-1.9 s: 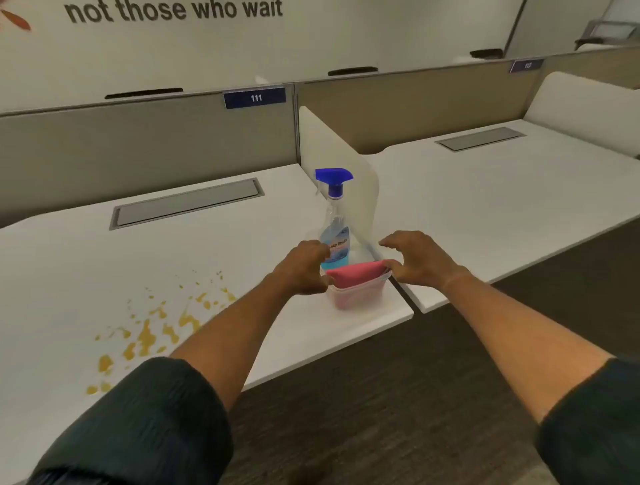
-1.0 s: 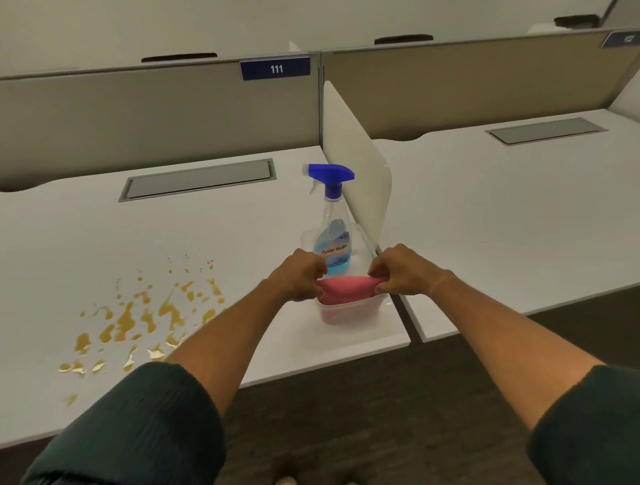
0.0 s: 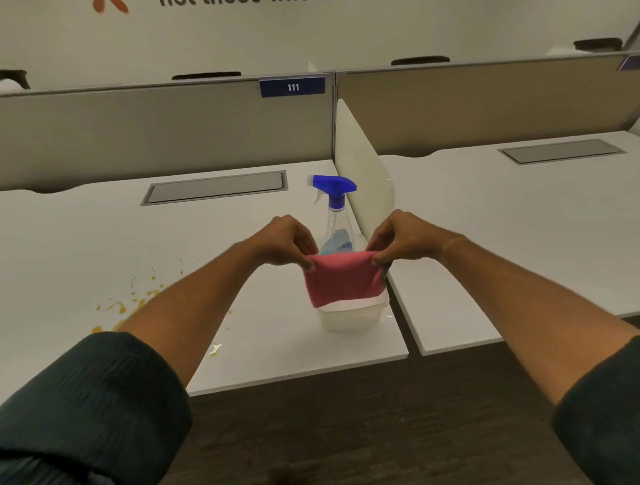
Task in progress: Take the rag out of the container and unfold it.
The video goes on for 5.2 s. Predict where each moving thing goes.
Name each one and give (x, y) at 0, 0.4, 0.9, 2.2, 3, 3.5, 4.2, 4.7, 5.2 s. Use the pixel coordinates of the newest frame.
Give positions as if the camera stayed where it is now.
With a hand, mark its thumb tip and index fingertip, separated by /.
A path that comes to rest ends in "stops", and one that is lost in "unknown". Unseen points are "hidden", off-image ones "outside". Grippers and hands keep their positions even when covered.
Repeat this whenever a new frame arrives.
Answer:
pink rag with grey trim: (345, 278) (313, 272) (233, 285) (75, 268) (97, 248) (88, 238) (104, 244) (121, 247) (165, 250)
left hand: (312, 269)/(312, 254) (271, 261)/(273, 248) (183, 271)/(188, 259) (68, 236)/(70, 231) (69, 221)/(80, 223) (90, 216)/(90, 207) (96, 224)/(103, 216) (112, 220)/(116, 213) (160, 223)/(163, 220)
right hand: (372, 260)/(367, 252) (342, 247)/(337, 239) (264, 253)/(261, 249) (120, 239)/(133, 236) (102, 213)/(106, 211) (102, 200)/(112, 199) (139, 206)/(141, 201) (161, 204)/(162, 200) (202, 211)/(211, 201)

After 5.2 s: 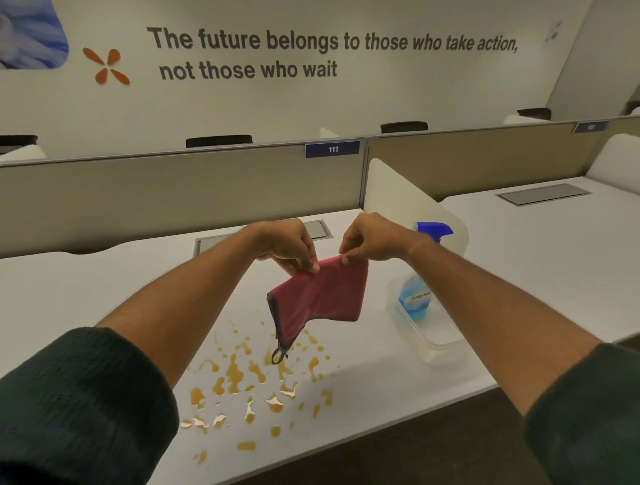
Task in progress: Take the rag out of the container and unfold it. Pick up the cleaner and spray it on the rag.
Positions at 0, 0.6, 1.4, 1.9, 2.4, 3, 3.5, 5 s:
pink rag with grey trim: (318, 297) (355, 286) (363, 279) (356, 277) (350, 272) (311, 256) (248, 256) (261, 256)
spray bottle of blue cleaner: (419, 285) (419, 285) (429, 272) (427, 271) (428, 269) (419, 236) (333, 295) (339, 308)
left hand: (314, 272)/(315, 269) (352, 268)/(348, 264) (355, 263)/(354, 261) (351, 261)/(350, 260) (342, 255)/(342, 253) (301, 234)/(301, 232) (240, 231)/(238, 229) (255, 234)/(253, 231)
right hand: (344, 259)/(343, 249) (397, 253)/(434, 217) (429, 245)/(434, 238) (413, 244)/(416, 231) (415, 233)/(418, 222) (397, 191)/(395, 178) (294, 250)/(295, 242) (316, 265)/(318, 249)

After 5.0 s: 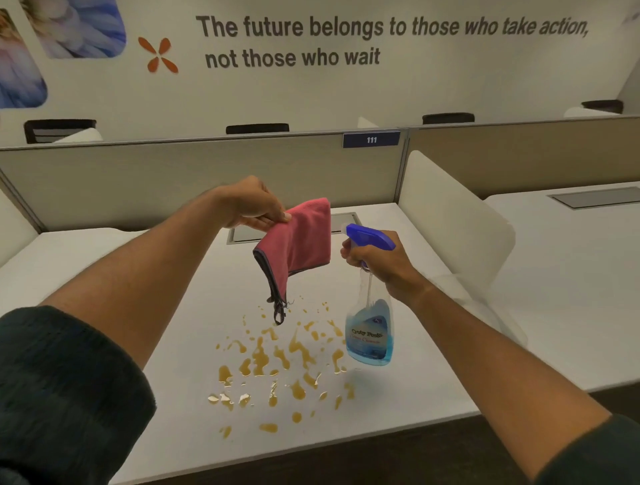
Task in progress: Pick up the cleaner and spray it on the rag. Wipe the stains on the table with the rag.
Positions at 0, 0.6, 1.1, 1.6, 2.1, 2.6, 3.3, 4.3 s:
pink rag with grey trim: (294, 244) (317, 255) (326, 255) (333, 254) (337, 257) (329, 264) (278, 298) (206, 304)
spray bottle of blue cleaner: (370, 303) (404, 287) (400, 278) (394, 277) (398, 275) (398, 284) stops
left hand: (290, 221)/(288, 219) (312, 233)/(312, 231) (319, 238)/(319, 236) (327, 237)/(327, 235) (330, 239)/(330, 236) (321, 244)/(321, 241) (268, 276)/(267, 271) (166, 291)/(170, 288)
right hand: (349, 257)/(352, 241) (389, 243)/(388, 229) (391, 237)/(389, 227) (386, 241)/(382, 233) (400, 237)/(398, 223) (386, 213)/(384, 197) (300, 259)/(293, 255) (233, 280)/(229, 278)

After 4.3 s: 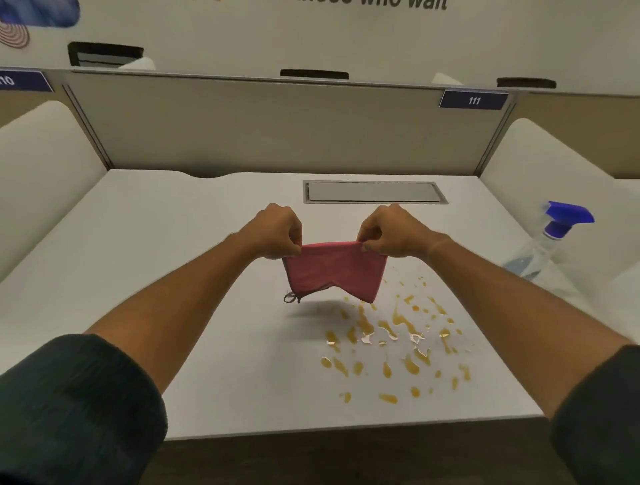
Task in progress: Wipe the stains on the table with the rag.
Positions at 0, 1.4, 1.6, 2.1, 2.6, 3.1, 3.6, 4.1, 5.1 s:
pink rag with grey trim: (335, 269) (338, 347) (339, 346) (347, 354) (345, 324) (350, 342) (357, 356) (356, 314) (394, 298)
left hand: (294, 250)/(297, 248) (281, 344)/(276, 317) (276, 327)/(268, 299) (281, 318)/(274, 292) (284, 319)/(276, 293) (290, 319)/(283, 292) (297, 320)/(286, 293) stops
right hand: (366, 246)/(359, 244) (323, 353)/(324, 326) (302, 352)/(297, 314) (309, 353)/(312, 316) (313, 319)/(322, 291) (318, 329)/(329, 298) (327, 353)/(327, 316) (331, 295)/(341, 272) (382, 281)/(393, 263)

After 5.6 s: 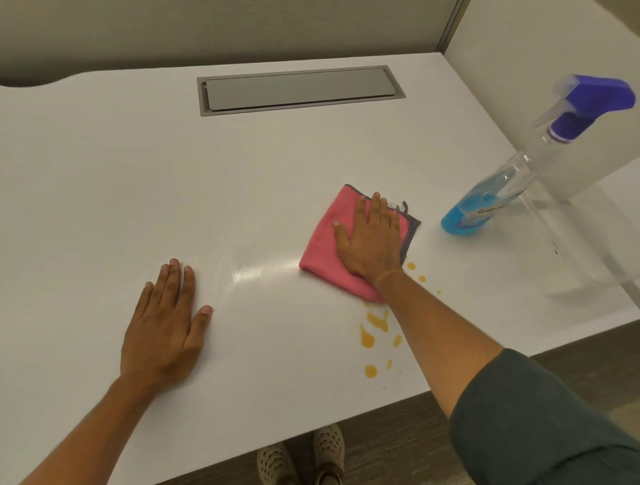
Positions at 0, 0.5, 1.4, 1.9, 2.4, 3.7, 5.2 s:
pink rag with grey trim: (358, 243) (389, 294) (412, 330) (406, 332) (399, 337) (398, 283) (312, 269)
right hand: (341, 222)/(367, 198) (374, 265)/(415, 251) (391, 299)/(425, 268) (385, 297)/(422, 271) (380, 306)/(418, 276) (369, 257)/(406, 236) (284, 257)/(310, 228)

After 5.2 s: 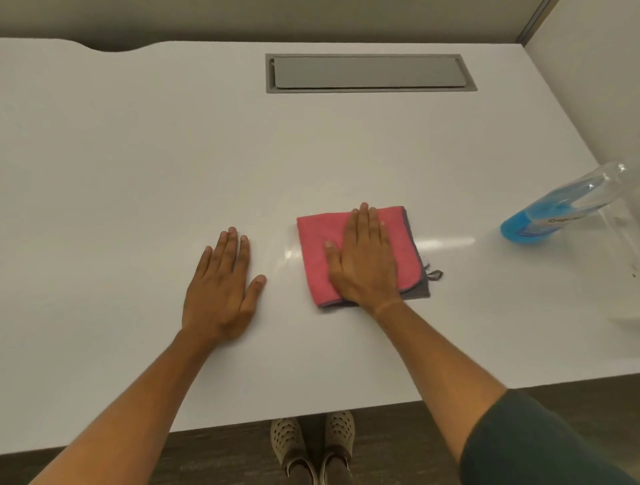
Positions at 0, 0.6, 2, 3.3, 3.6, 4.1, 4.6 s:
pink rag with grey trim: (361, 256) (363, 247) (328, 293) (435, 346) (441, 302) (453, 354) (423, 300)
right hand: (335, 241)/(363, 215) (335, 235)/(360, 209) (277, 297)/(285, 251) (388, 316)/(414, 275) (412, 290)/(444, 255) (462, 339)/(493, 307) (428, 289)/(458, 254)

